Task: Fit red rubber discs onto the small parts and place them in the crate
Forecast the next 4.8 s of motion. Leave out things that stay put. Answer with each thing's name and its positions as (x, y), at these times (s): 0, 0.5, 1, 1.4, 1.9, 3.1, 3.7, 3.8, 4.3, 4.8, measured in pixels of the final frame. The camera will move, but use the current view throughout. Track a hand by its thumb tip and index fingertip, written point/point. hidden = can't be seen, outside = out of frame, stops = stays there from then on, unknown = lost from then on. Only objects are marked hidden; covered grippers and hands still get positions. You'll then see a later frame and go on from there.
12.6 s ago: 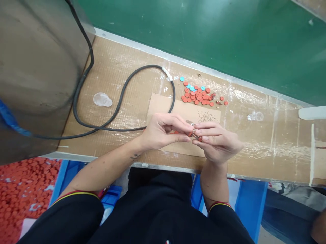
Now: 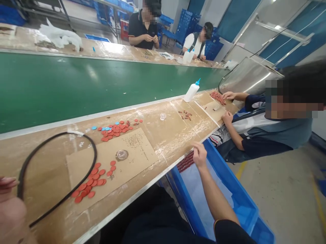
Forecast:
bunch of small red and metal parts: (185, 115) (175, 111) (168, 128) (159, 148) (159, 148) (159, 148) (159, 148) (159, 148) hidden hidden
small red and metal part: hidden hidden hidden hidden hidden (123, 141) (124, 139) (125, 141) (123, 147) (120, 151)
right hand: (192, 146)/(187, 142) (175, 114)/(176, 111) (162, 144)/(159, 136) (172, 118)/(170, 114) (170, 139)/(169, 139) (124, 142)/(123, 134) (124, 142)/(124, 136) (125, 144)/(125, 135) (124, 149)/(120, 149) (120, 154)/(120, 152)

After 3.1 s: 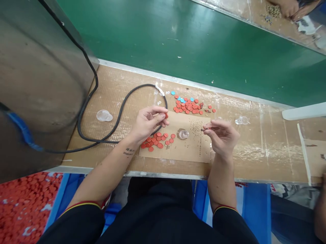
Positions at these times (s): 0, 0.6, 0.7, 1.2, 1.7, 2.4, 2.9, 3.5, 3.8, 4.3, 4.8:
red rubber disc: (166, 116) (163, 111) (162, 112) (161, 108) (160, 109) (161, 109) (176, 126) (183, 133) (182, 134) (182, 133) (183, 135)
small red and metal part: (205, 129) (204, 126) (204, 128) (196, 131) (190, 133) (187, 133) (205, 131) (202, 133) (205, 133) (199, 137) (198, 140)
left hand: (170, 116)/(166, 113) (166, 113)/(162, 108) (164, 111)/(162, 107) (161, 109)/(159, 106) (160, 107)/(158, 105) (159, 106)/(158, 105) (180, 128)/(178, 123) (184, 136)/(183, 131) (183, 136)/(181, 131) (183, 138)/(181, 131) (184, 140)/(183, 132)
right hand: (204, 129)/(211, 123) (201, 128)/(207, 124) (199, 130)/(209, 123) (194, 133)/(194, 133) (187, 136)/(190, 134) (184, 138)/(188, 136) (200, 135)/(209, 134) (199, 137)/(206, 134) (201, 136)/(209, 133) (194, 142)/(205, 146) (193, 144)/(203, 142)

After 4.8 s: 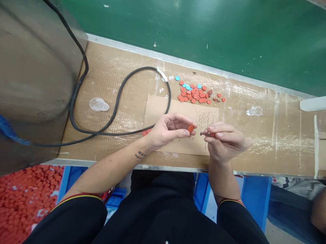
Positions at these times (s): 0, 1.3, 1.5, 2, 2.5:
red rubber disc: (191, 129) (191, 130) (192, 132) (194, 132) (199, 133)
small red and metal part: (208, 134) (197, 132) (198, 132) (198, 133) (205, 135)
left hand: (192, 135)/(190, 125) (194, 135)/(188, 132) (195, 138)/(190, 133) (197, 143)/(191, 134) (194, 143)/(200, 135)
right hand: (201, 138)/(215, 137) (190, 135)/(202, 136) (191, 137)/(200, 136) (192, 137)/(198, 141) (194, 138)/(209, 137)

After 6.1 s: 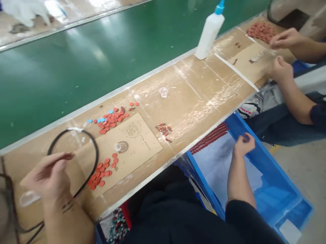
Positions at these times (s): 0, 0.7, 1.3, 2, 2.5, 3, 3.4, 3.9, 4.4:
red rubber disc: hidden hidden hidden (62, 164) (63, 158) (67, 156) (70, 155) stops
small red and metal part: hidden hidden (119, 139) (103, 146) (112, 145) (114, 143) (112, 146) (113, 147) (114, 148)
left hand: (78, 153)/(73, 154) (116, 160)/(119, 155) (111, 155)/(117, 156) (52, 169)/(70, 162) (59, 165)/(71, 151) (66, 159)/(73, 151) (68, 158)/(74, 150) stops
right hand: (240, 132)/(241, 131) (171, 126)/(174, 124) (118, 141)/(117, 139) (106, 154)/(99, 147) (113, 149)/(112, 147) (117, 147)/(114, 144) (114, 147)/(108, 146) (116, 148)/(111, 149) (118, 148)/(110, 151)

